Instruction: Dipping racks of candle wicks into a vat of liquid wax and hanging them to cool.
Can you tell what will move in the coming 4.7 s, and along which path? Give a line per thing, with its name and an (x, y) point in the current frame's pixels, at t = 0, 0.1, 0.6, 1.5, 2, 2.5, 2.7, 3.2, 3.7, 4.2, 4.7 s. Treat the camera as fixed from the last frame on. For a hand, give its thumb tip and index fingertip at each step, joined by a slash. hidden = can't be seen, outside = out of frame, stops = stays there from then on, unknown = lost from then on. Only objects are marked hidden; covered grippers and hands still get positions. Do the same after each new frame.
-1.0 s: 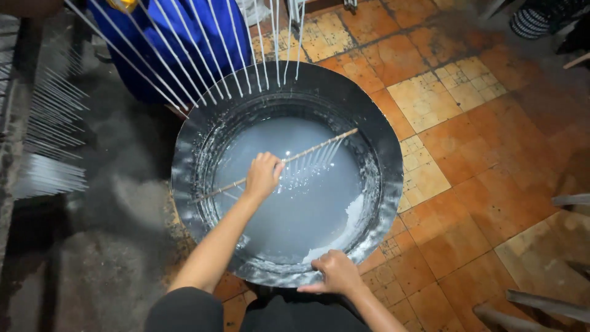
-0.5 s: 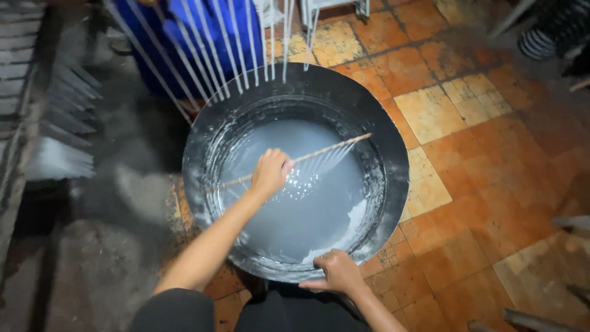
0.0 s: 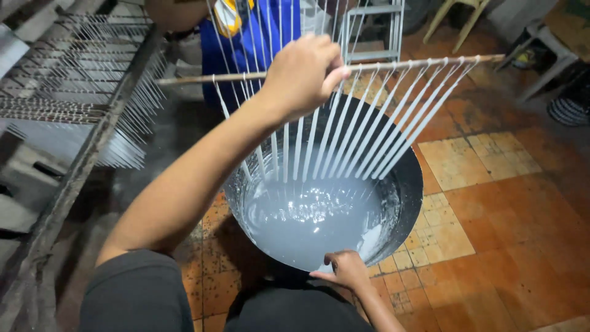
wooden rod with hanging white candles: (334, 115) (336, 113) (341, 108) (331, 159) (342, 182) (344, 182) (340, 183) (325, 167) (319, 151) (321, 162) (321, 181)
left hand: (349, 74)/(334, 79) (357, 62)/(339, 67) (367, 44)/(348, 49) (339, 151)/(332, 152) (354, 179)/(347, 173) (327, 164)/(328, 156) (321, 154)/(326, 145) (319, 152)/(316, 148) (312, 134)/(308, 133) (306, 157)/(302, 155) (304, 183)/(301, 182)
right hand: (311, 275)/(329, 267) (312, 275)/(330, 267) (312, 274)/(330, 268) (347, 154)/(346, 155) (347, 165)/(352, 168) (343, 174)/(346, 175) (340, 178)/(344, 179) (335, 166)/(337, 165) (343, 147)/(342, 145) (341, 178)/(343, 160) (339, 234)/(339, 228)

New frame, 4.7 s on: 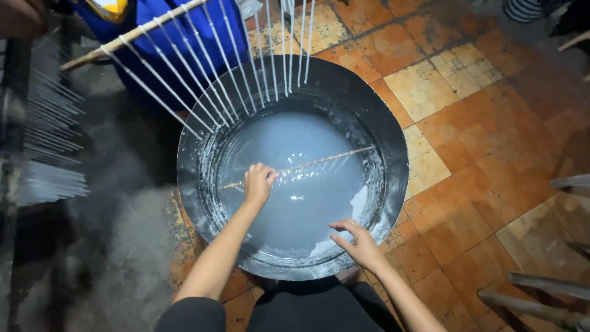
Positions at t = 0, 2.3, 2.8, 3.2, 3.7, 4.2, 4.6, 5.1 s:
wooden rod with hanging white candles: (295, 169) (281, 64) (285, 96) (289, 118) (292, 143) (285, 163) (290, 166) (279, 148)
left hand: (277, 176)/(273, 175) (39, 43)/(10, 34) unknown
right hand: (331, 237)/(329, 227) (318, 278)/(340, 275) (317, 278)/(345, 278) (317, 283)/(343, 279) (317, 286)/(341, 280) (317, 287)/(336, 277) (317, 287)/(337, 278) (318, 289)/(341, 285)

